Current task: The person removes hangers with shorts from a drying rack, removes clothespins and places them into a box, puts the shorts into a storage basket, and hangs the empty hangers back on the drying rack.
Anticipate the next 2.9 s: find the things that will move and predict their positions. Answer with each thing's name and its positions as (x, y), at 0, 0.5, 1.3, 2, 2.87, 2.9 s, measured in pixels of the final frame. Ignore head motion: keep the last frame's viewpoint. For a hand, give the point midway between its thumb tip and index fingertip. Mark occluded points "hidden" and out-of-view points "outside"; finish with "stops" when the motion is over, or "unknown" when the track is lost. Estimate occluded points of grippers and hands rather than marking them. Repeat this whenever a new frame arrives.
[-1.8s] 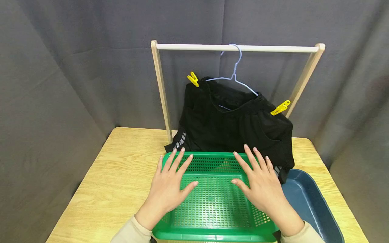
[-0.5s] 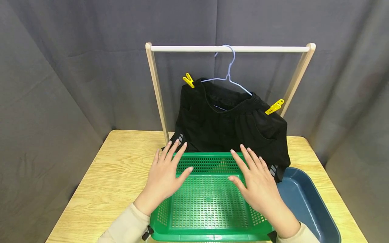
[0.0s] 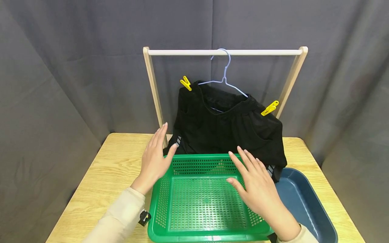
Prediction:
left hand: (174, 134) (162, 117) (160, 103) (162, 106) stops
right hand: (227, 164) (225, 167) (230, 166) (247, 142) (270, 119) (270, 119)

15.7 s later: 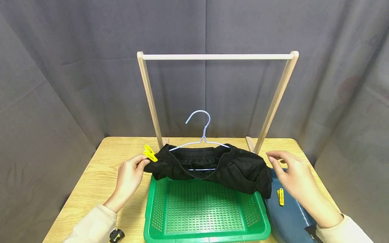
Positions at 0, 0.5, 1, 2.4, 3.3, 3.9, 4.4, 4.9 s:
light blue hanger: (204, 140) (204, 140) (204, 139) (208, 142) (212, 146) (209, 146) stops
right hand: (264, 155) (233, 158) (198, 161) (155, 152) (155, 158) (157, 156) (157, 155) (158, 153)

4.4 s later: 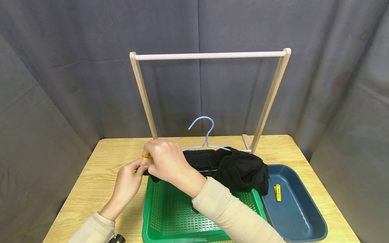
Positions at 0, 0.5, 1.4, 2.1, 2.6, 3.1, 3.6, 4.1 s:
yellow clothespin: (147, 157) (149, 155) (186, 159) (219, 167) (246, 174) (271, 164) (282, 169) (284, 178)
right hand: (153, 155) (154, 153) (182, 158) (215, 165) (242, 171) (268, 162) (277, 164) (277, 172)

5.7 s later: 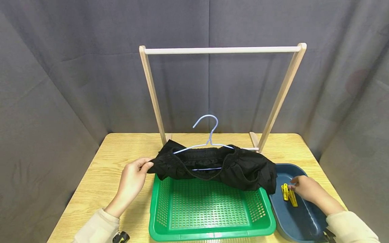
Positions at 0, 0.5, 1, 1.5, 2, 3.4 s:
left hand: (157, 159) (157, 159) (157, 159) (157, 159) (157, 158) (185, 143)
right hand: (285, 182) (281, 164) (267, 154) (252, 149) (242, 151) (240, 146)

